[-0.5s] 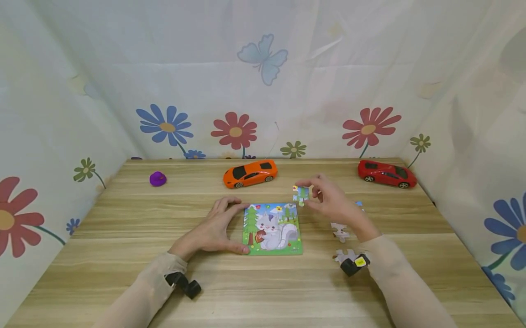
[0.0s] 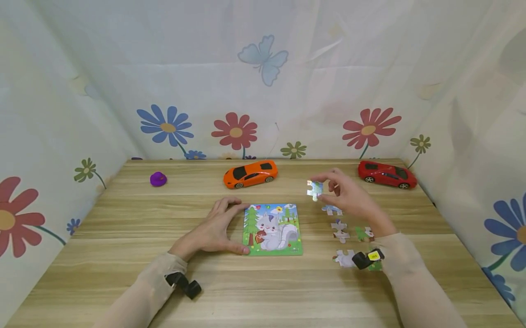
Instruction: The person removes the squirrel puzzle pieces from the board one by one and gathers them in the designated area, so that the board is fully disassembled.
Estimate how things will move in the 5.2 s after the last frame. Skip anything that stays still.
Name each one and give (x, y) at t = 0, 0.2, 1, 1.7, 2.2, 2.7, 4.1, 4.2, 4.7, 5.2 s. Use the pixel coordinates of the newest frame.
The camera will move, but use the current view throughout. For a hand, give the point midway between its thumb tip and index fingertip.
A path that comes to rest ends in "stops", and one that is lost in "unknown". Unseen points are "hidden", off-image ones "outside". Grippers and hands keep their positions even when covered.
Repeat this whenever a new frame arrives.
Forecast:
blue sky and tree puzzle piece: (316, 190) (315, 193) (312, 209) stops
right hand: (307, 189) (308, 193) (305, 206) (305, 208) (305, 208) (304, 198) (278, 220) (278, 222) (277, 227) (277, 228)

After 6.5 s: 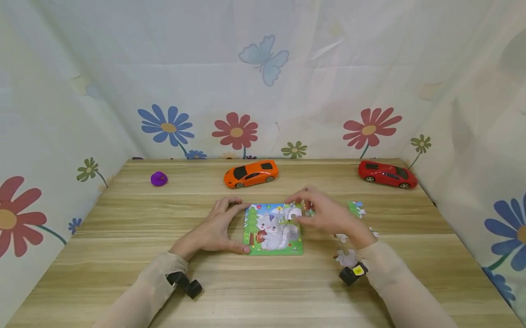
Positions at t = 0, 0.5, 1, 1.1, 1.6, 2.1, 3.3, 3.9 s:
white squirrel tail puzzle piece: (291, 213) (315, 209) (316, 230) (317, 231) (315, 234) stops
right hand: (284, 211) (307, 208) (308, 227) (308, 228) (307, 232) (307, 231) (290, 213) (281, 233)

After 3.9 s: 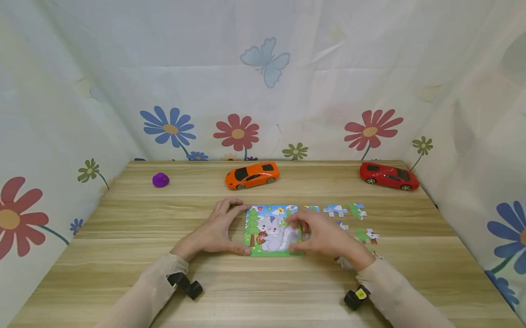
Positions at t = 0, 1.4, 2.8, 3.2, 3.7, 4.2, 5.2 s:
green grass corner puzzle piece: (293, 242) (292, 240) (305, 211) (311, 207) (323, 216) (323, 246) (322, 260)
right hand: (282, 234) (282, 240) (298, 210) (304, 206) (315, 216) (315, 245) (315, 257)

